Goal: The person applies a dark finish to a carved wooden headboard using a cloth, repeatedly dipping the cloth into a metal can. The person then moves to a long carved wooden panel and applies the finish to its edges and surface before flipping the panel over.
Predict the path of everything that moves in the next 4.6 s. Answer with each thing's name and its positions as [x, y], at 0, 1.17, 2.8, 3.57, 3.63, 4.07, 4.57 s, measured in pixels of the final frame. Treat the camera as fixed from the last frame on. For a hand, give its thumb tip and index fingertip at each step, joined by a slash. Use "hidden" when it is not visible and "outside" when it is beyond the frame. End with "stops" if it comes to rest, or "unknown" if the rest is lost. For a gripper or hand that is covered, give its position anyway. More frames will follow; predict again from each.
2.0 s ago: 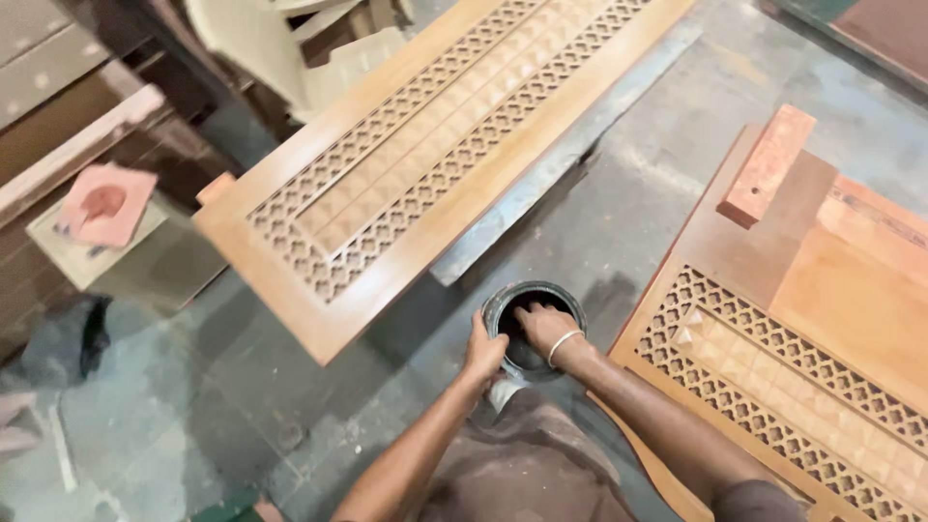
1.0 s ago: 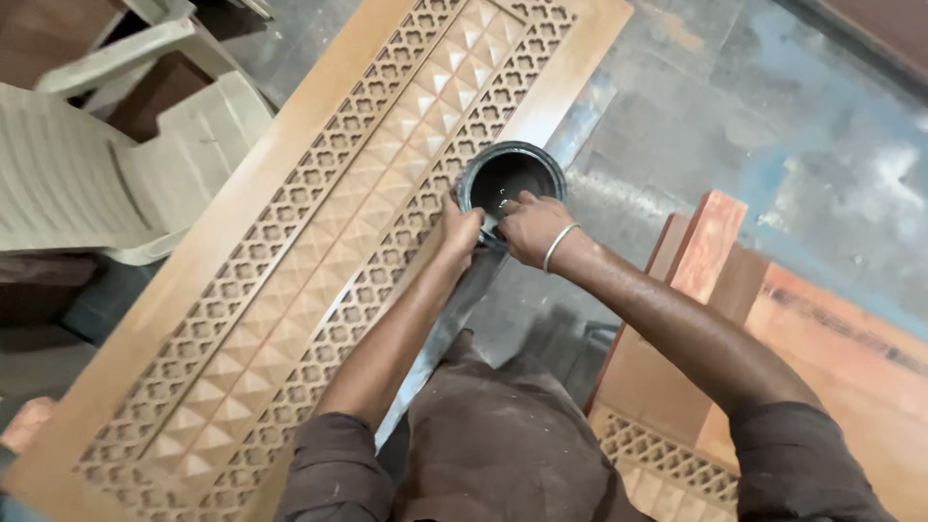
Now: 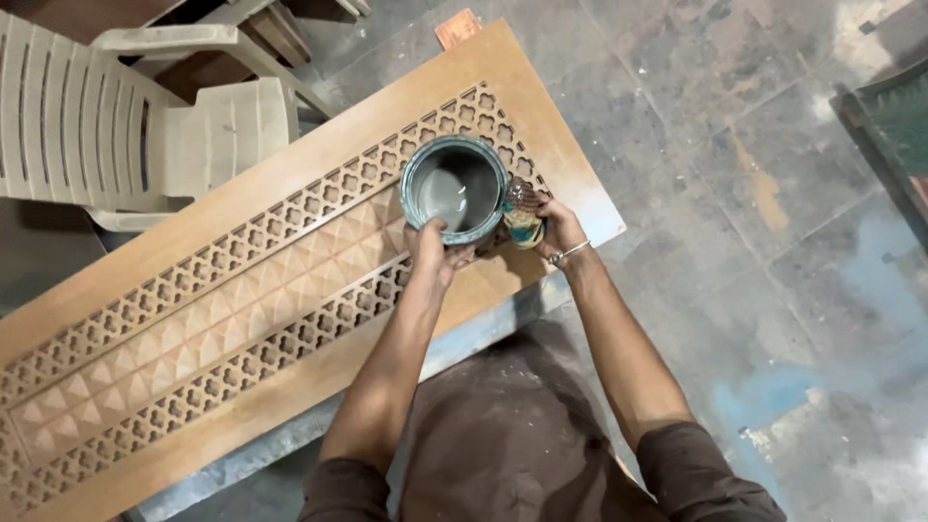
stained cloth wad: [523, 215] [582, 141] [536, 81] [646, 229] [649, 223] [553, 107] [549, 124]
left hand: [443, 222]/[431, 207] [547, 92]/[529, 77] [551, 84]/[524, 61] [519, 111]/[498, 95] [517, 110]/[496, 96] [534, 126]/[510, 109] [533, 127]/[510, 110]
right hand: [540, 206]/[516, 189] [590, 161]/[586, 136] [557, 97]/[539, 73] [650, 239]/[643, 215] [651, 236]/[646, 212] [567, 111]/[551, 100] [571, 133]/[563, 140]

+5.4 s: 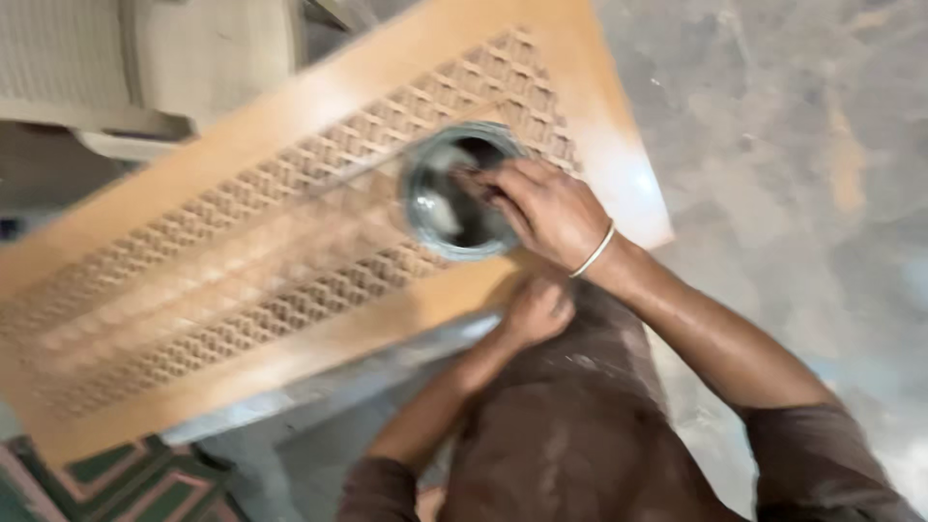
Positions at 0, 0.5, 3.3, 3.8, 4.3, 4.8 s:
stained cloth wad: [476, 184] [449, 213] hidden [433, 349] [438, 343] [315, 382]
left hand: [568, 297]/[568, 279] [446, 317]/[450, 301] [547, 291]/[561, 261] [525, 267]/[542, 243] [368, 324]/[381, 303] [339, 341]/[353, 313]
right hand: [512, 202]/[500, 179] [463, 216]/[457, 197] unknown

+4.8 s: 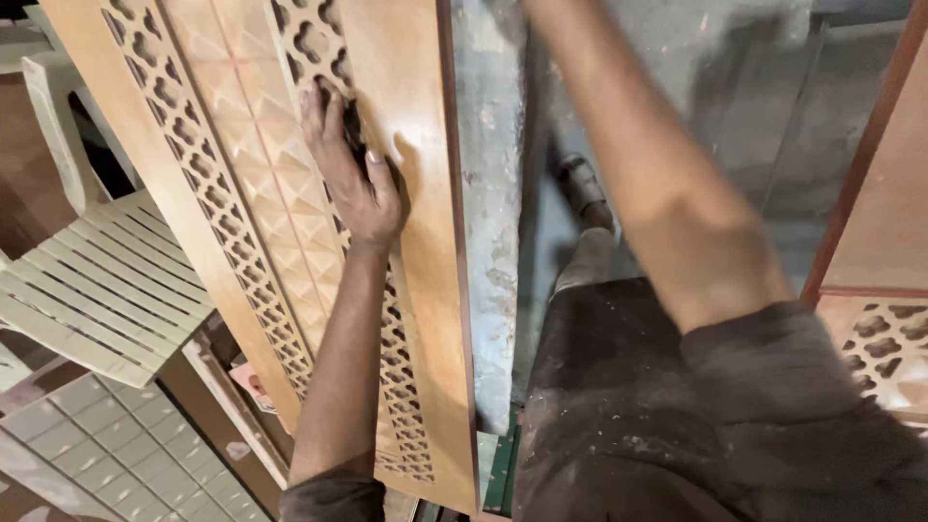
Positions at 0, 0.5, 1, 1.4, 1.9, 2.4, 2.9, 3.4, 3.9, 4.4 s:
stained cloth wad: [465, 240] [472, 376] [474, 410] [476, 435] [477, 406] [477, 446] [478, 479] [485, 521] [486, 511] [462, 517]
left hand: [369, 142]/[335, 91] [382, 167]/[353, 134] [414, 379]/[389, 345] [409, 373]/[384, 341] [396, 341]/[367, 321] [444, 450]/[434, 422] [446, 454]/[435, 429] [441, 446]/[431, 429] [435, 423]/[418, 408] [442, 450]/[437, 429]
right hand: outside/[475, 6] [483, 402]/[478, 373] [476, 254]/[471, 221] [482, 448]/[477, 426] [468, 412]/[477, 388] [469, 379]/[478, 369] [488, 487]/[482, 475] outside/[484, 516] [488, 519]/[484, 513] [465, 520]/[467, 502]

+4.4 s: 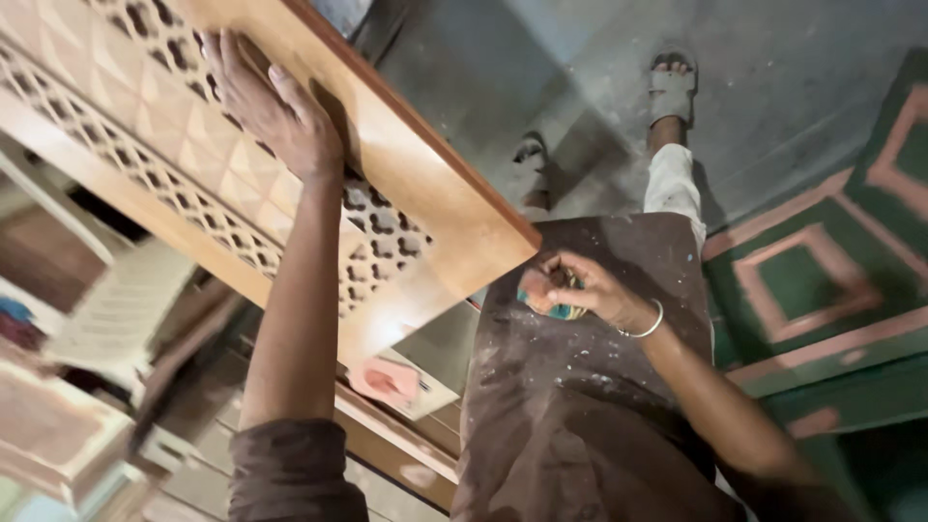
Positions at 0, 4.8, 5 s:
stained cloth wad: [548, 291] hidden [313, 99]
left hand: [273, 72]/[227, 33] [349, 235]/[324, 186] [234, 104]/[171, 78]
right hand: [553, 292]/[543, 268] outside [338, 84]/[303, 103]

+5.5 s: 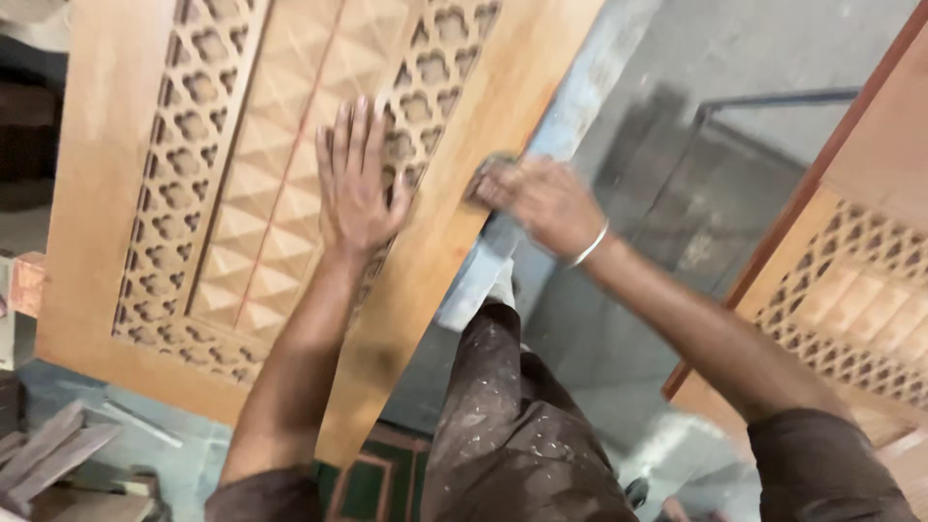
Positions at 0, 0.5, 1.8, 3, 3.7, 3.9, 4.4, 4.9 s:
stained cloth wad: [492, 180] outside hidden outside outside outside outside outside
left hand: [403, 170]/[375, 106] [512, 16]/outside outside outside outside outside unknown
right hand: [525, 202]/[489, 187] outside unknown

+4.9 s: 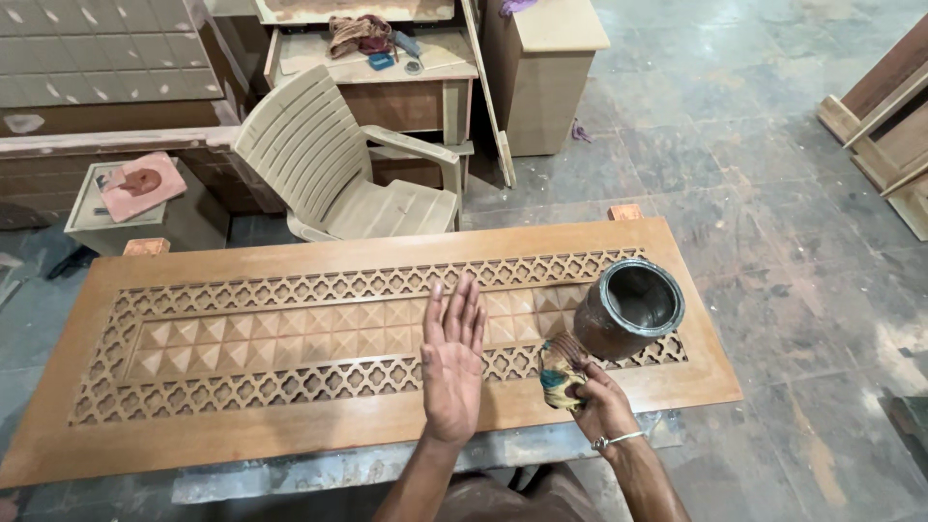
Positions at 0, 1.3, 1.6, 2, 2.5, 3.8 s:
open metal can: [629, 309] [624, 307] [631, 309] [629, 310] [632, 313] [602, 312]
stained cloth wad: [563, 373] [688, 300] [688, 300] [661, 298] [649, 308] [636, 290]
left hand: [425, 349]/[436, 281] [601, 299]/[585, 301] [598, 302]/[589, 300] [599, 306]/[577, 306] [622, 318]/[581, 301] [559, 301]/[577, 299]
right hand: [578, 389]/[568, 356] [706, 310]/[692, 290] [695, 311]/[683, 284] [674, 310]/[663, 284] [657, 308]/[650, 288] [655, 304]/[637, 295]

